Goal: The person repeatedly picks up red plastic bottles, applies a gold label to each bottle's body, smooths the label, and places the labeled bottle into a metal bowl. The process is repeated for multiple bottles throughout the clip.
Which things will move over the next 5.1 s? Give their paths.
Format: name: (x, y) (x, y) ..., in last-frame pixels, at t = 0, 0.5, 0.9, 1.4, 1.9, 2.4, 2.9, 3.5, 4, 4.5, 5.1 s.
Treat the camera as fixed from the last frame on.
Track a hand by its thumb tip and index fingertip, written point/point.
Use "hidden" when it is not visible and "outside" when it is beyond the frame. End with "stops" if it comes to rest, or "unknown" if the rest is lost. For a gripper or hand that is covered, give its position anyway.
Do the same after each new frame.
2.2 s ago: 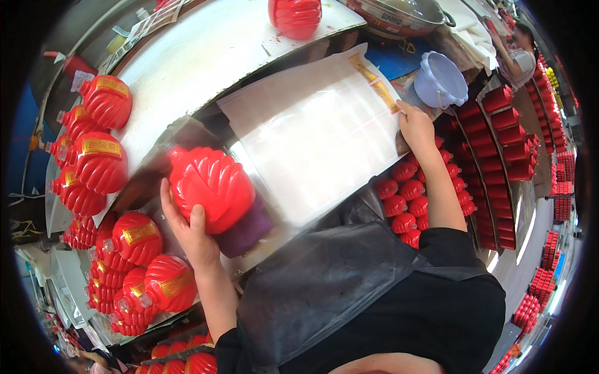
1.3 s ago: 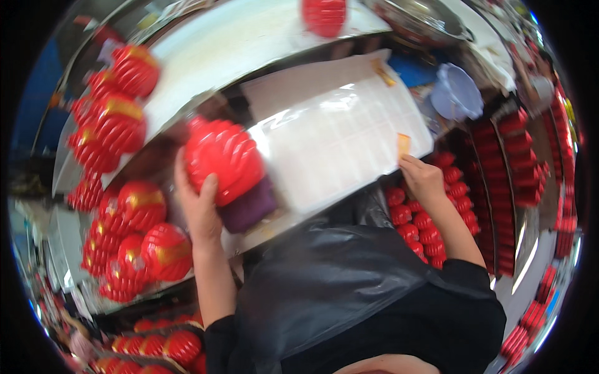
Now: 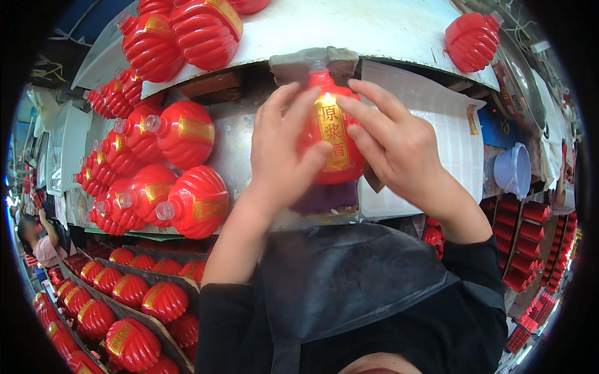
flat brown scraper: (373, 178) (387, 180) (382, 184) (376, 186) (373, 188) (383, 180) (376, 189) (378, 178) (380, 170) (347, 102) (349, 175)
left hand: (331, 143)/(311, 89) (326, 159)/(291, 92) (318, 157)/(295, 101) (313, 134)/(295, 101) (315, 133)/(295, 100) (312, 133)/(296, 100) (326, 144)/(295, 100) (327, 140)/(313, 83) (335, 142)/(315, 89) (327, 135)/(293, 83) (315, 140)/(287, 100)
right hand: (351, 134)/(347, 103) (359, 129)/(361, 84) (357, 140)/(357, 92) (349, 143)/(354, 92) (339, 149)/(355, 88) (359, 131)/(354, 90) (347, 147)/(355, 92) (349, 133)/(338, 91) (348, 121)/(340, 85) (342, 98)/(331, 82) (358, 196)/(356, 194)

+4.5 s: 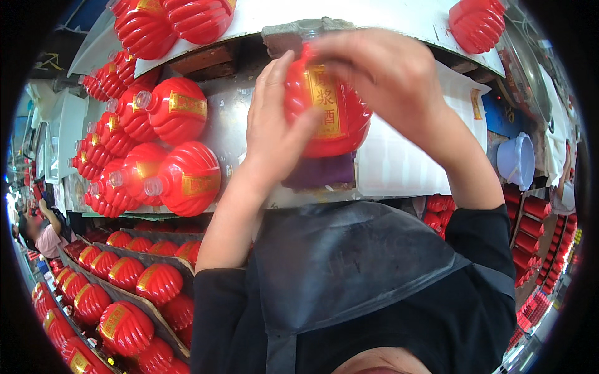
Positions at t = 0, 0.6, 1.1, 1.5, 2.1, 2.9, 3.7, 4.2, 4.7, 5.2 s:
red ribbed plastic bottle: (325, 106) (321, 98) (324, 103) (326, 104) (322, 104) (318, 103) (327, 122) (329, 125) (309, 110) (320, 119)
gold label: (324, 101) (321, 96) (323, 103) (327, 101) (319, 101) (315, 100) (334, 131) (336, 135) (305, 101) (330, 126)
flat brown scraper: (342, 71) (345, 149) (324, 78) (323, 40) (329, 42) (334, 162) (348, 75) (358, 71) (339, 134) (360, 65)
left hand: (321, 106)/(286, 54) (309, 112)/(280, 71) (320, 129)/(282, 77) (324, 131)/(282, 80) (271, 86)/(284, 72) (283, 69)/(290, 56) (336, 131)/(294, 51) (340, 95)/(315, 49) (278, 51)/(276, 45) (302, 70)/(295, 48)
right hand: (337, 67)/(324, 50) (354, 171)/(352, 169) (330, 71)/(323, 50) (323, 35)/(317, 19) (333, 38)/(325, 17) (350, 178)/(344, 176) (352, 75)/(339, 42) (364, 78)/(364, 49) (346, 163)/(347, 159) (357, 69)/(356, 45)

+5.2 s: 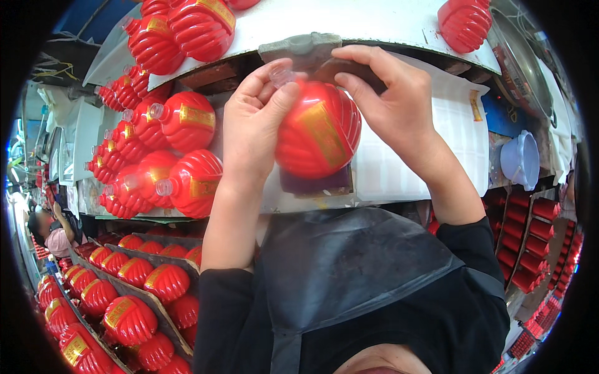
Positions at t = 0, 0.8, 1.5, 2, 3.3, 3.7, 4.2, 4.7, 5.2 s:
red ribbed plastic bottle: (315, 127) (315, 126) outside outside outside stops
red ribbed plastic bottle: (464, 23) (464, 23) (464, 23) (461, 20) (517, 60) (515, 64) (525, 67) (490, 45) (301, 126)
gold label: (324, 134) (335, 127) outside outside outside stops
flat brown scraper: (344, 75) (342, 122) (436, 156) (487, 46) (523, 91) (521, 94) (532, 90) (516, 114) (481, 139)
left hand: (293, 82)/(288, 63) (303, 97)/(289, 76) outside outside (309, 103)/(314, 92) (312, 108)/(317, 97) (307, 122)/(312, 110) (353, 144)/(363, 112) (304, 134)/(285, 89)
right hand: (342, 78)/(339, 57) (351, 129)/(341, 117) (432, 127)/(428, 135) outside (530, 62)/(533, 62) (523, 79)/(525, 80) (542, 81)/(542, 86) (530, 67)/(527, 61) (344, 93)/(340, 83)

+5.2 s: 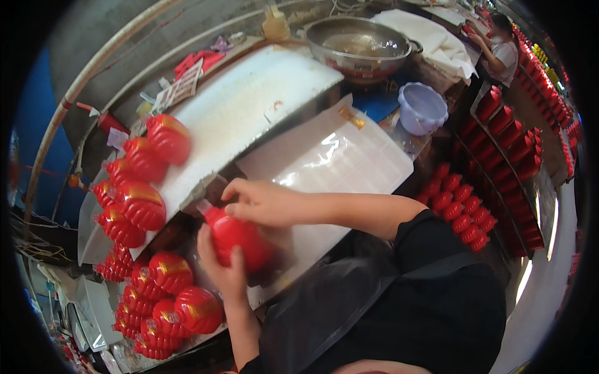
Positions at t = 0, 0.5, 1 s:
gold label: (352, 117) (352, 118) (360, 153)
flat brown scraper: (369, 140) (375, 161) (385, 202)
left hand: (237, 245)/(209, 225) (227, 247)/(197, 231) (222, 247)/(195, 233)
right hand: (230, 211)/(233, 202) (369, 136)/(364, 126) (379, 178)/(373, 167)

